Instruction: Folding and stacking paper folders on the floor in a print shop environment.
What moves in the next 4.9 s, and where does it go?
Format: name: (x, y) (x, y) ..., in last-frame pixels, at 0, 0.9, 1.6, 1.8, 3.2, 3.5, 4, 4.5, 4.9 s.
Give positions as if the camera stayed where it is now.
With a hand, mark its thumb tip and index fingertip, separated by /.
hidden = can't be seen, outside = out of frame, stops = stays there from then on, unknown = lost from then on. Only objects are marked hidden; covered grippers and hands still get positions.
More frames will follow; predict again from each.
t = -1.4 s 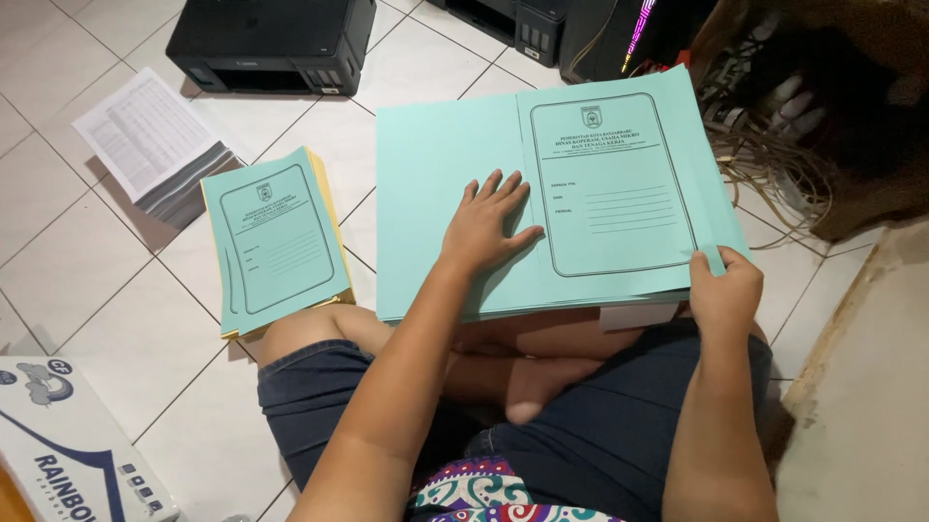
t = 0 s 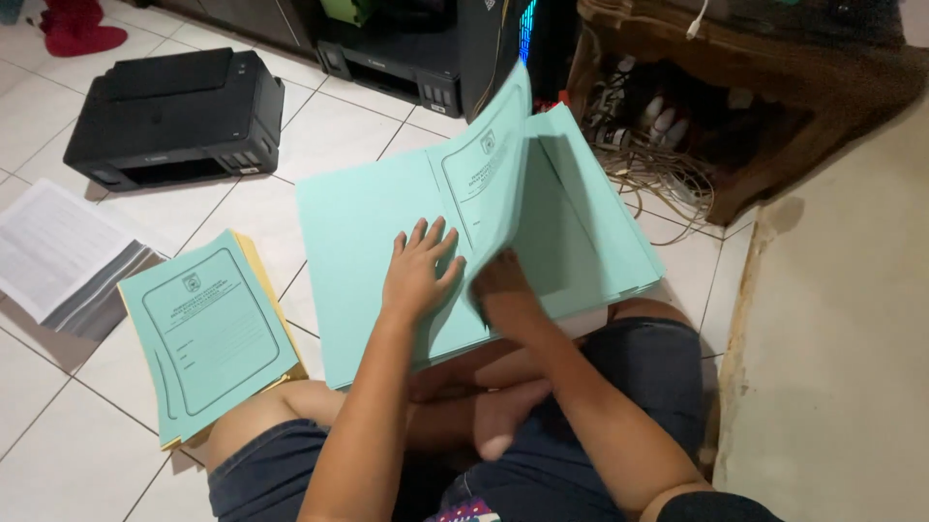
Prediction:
mint green paper folder: (520, 206) (460, 247) (456, 242) (462, 246) (441, 236) (443, 239) (440, 233) (440, 246) (456, 245)
left hand: (462, 259)/(456, 232) (375, 232)/(343, 198) (417, 250)/(402, 218) (417, 246)/(406, 217) (440, 252)/(418, 212) (443, 251)/(411, 213) (445, 250)/(419, 210) (434, 245)/(408, 213) (433, 248)/(406, 218)
right hand: (473, 297)/(479, 291) (454, 304)/(447, 269) (408, 191)/(409, 158) (399, 174)/(403, 148) (516, 173)/(527, 133) (527, 188)/(535, 150) (541, 196)/(551, 157) (504, 129)/(518, 101) (516, 166)/(536, 132)

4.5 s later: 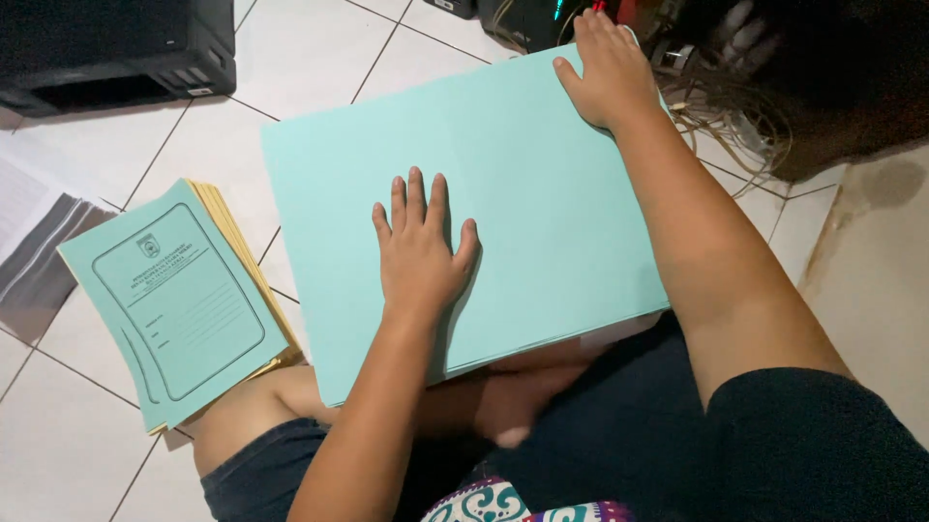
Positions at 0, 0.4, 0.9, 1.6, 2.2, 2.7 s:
mint green paper folder: (472, 218) (493, 220) (493, 213) (495, 212) (508, 204) (493, 216)
left hand: (468, 225)/(435, 179) (468, 229)/(432, 185) (494, 267)/(477, 221) (444, 102)/(426, 64) (465, 268)/(448, 227) (369, 292)/(339, 256)
right hand: (562, 58)/(583, 16) (577, 115)/(608, 67) (585, 143)/(629, 98) (591, 149)/(636, 107) (514, 207)/(531, 155) (609, 198)/(650, 154)

